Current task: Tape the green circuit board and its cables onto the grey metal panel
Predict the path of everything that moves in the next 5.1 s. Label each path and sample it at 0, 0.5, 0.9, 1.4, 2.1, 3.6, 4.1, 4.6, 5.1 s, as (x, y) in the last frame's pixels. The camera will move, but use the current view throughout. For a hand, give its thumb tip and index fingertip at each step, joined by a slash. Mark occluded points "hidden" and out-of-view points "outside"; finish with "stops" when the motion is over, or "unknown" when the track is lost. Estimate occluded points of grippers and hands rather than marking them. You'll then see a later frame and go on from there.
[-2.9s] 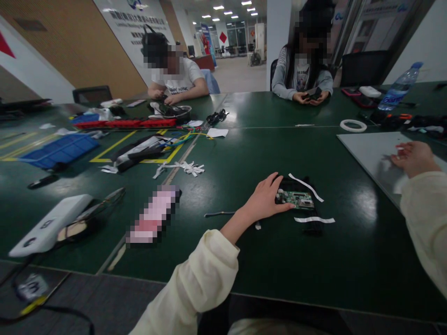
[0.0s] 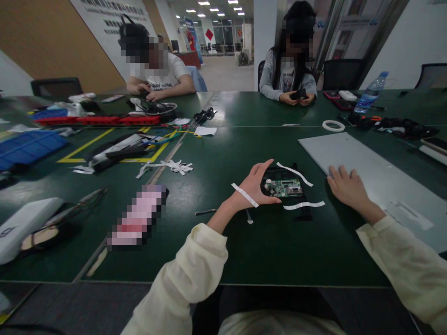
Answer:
green circuit board in black bracket with cables: (284, 187) (277, 174) (277, 176) (278, 179) (279, 188) stops
grey metal panel: (374, 184) (352, 190) (320, 196) (286, 195) (282, 195) stops
white tape strip: (245, 195) (235, 189) (236, 188) (237, 190) (246, 193) (206, 210) (239, 186) (241, 187) (243, 189)
left hand: (279, 203)/(274, 161) (273, 192)/(262, 149) (272, 193)/(263, 149) (274, 195)/(265, 151) (277, 201)/(271, 164) (245, 202)/(235, 171) (266, 201)/(269, 165) stops
right hand: (329, 180)/(332, 168) (303, 202)/(295, 187) (288, 233)/(274, 210) (292, 242)/(268, 235) (300, 245)/(282, 244) (320, 185)/(311, 172) (293, 172)/(286, 167) (296, 174)/(288, 170) (296, 178)/(289, 173)

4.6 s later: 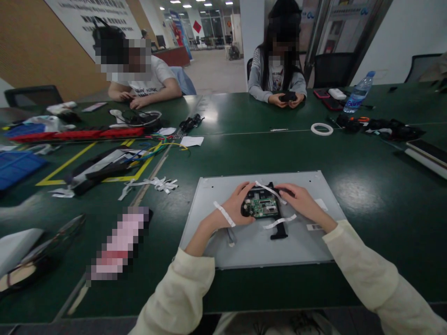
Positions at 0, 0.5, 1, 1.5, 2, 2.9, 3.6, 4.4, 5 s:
white tape strip: (225, 213) (227, 215) (228, 214) (241, 208) (242, 208) (243, 227) (253, 238) (258, 244) (256, 241)
left hand: (252, 220)/(255, 184) (254, 221)/(257, 186) (260, 213)/(258, 184) (262, 193)/(265, 188) (264, 196)/(267, 189) (270, 208)/(275, 203) (276, 223)/(270, 227) (274, 225)/(270, 224) (270, 227)/(265, 225)
right hand: (282, 193)/(274, 189) (282, 197)/(275, 191) (285, 197)/(277, 191) (286, 198)/(281, 201) (289, 202)/(287, 209) (292, 221)/(290, 220) (290, 220)/(289, 217) (288, 220)/(290, 213) (299, 220)/(297, 211)

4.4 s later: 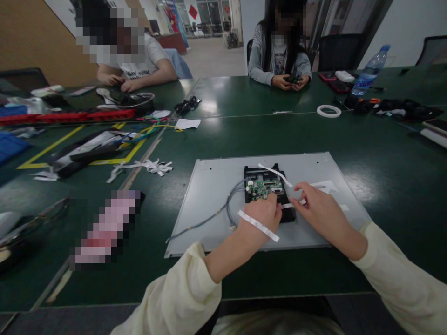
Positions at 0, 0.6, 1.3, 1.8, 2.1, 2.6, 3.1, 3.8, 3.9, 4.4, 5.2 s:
white tape strip: (259, 226) (257, 224) (248, 220) (238, 208) (244, 175) (229, 189) (228, 194) (235, 176) (230, 181) (229, 190) (229, 190)
left hand: (277, 206)/(273, 206) (273, 208)/(267, 207) (272, 207)/(270, 212) (257, 198)/(256, 201) (233, 195)/(227, 189) (219, 201)/(226, 191) (219, 200)/(225, 189) (225, 189)/(228, 174) (224, 181)/(226, 170) (226, 188)/(230, 181) (227, 190)/(232, 187)
right hand: (293, 201)/(295, 193) (305, 201)/(302, 192) (283, 238)/(270, 237) (272, 221)/(263, 221) (258, 186)/(252, 183) (240, 199)/(239, 199) (239, 208)/(241, 210) (246, 185)/(244, 185) (242, 191)/(240, 192) (238, 202)/(237, 204) (237, 206)/(235, 205)

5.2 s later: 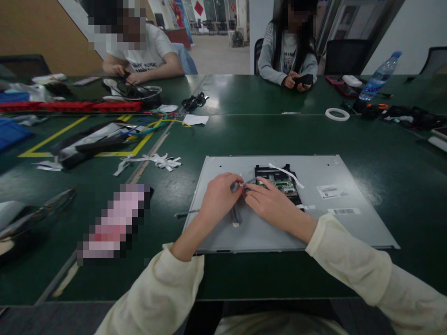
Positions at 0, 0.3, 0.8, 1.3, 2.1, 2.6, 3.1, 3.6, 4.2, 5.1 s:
green circuit board in black bracket with cables: (278, 184) (278, 184) (278, 184) (278, 184) (278, 184) (278, 184) (308, 174) (354, 165) (383, 168) (393, 165)
grey metal panel: (280, 202) (280, 202) (280, 202) (280, 202) (280, 202) (286, 202) (321, 188) (371, 190) (395, 184) (412, 185)
white tape strip: (242, 186) (243, 188) (243, 189) (244, 193) (244, 191) (244, 191) (271, 164) (327, 146) (357, 146) (382, 144)
left hand: (240, 187)/(244, 184) (242, 184)/(246, 184) (242, 184)/(246, 183) (241, 181)/(236, 164) (238, 176)/(225, 156) (229, 169)/(220, 151) (222, 169)/(215, 151) (226, 172)/(220, 155) (232, 175)/(227, 159) (236, 178)/(232, 161)
right hand: (251, 203)/(248, 202) (251, 202)/(247, 203) (250, 206)/(248, 208) (250, 214)/(250, 216) (244, 261)/(226, 249) (243, 257)/(227, 244) (255, 204)/(245, 191) (294, 165)/(293, 157) (322, 164)/(326, 154) (336, 159)/(344, 152)

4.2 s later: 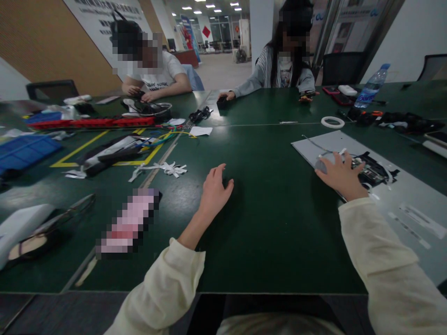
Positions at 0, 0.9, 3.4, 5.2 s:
green circuit board in black bracket with cables: (372, 171) (384, 169) hidden (363, 149)
grey metal panel: (383, 186) (395, 187) stops
white tape strip: (343, 152) (359, 149) stops
left hand: (231, 180)/(227, 165) (235, 182)/(232, 167) (240, 189)/(244, 183) (239, 189)/(243, 182)
right hand: (316, 169)/(320, 159) (330, 164)/(339, 157) unknown

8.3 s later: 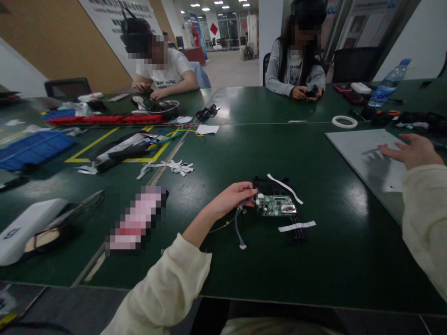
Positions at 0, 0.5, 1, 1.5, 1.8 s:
white tape strip: (372, 150) (376, 144) (381, 137) (311, 159) (269, 194)
left hand: (260, 192)/(260, 194) (259, 193)/(260, 195) (258, 192)/(259, 195) (250, 183)/(251, 189) (260, 187)/(263, 179)

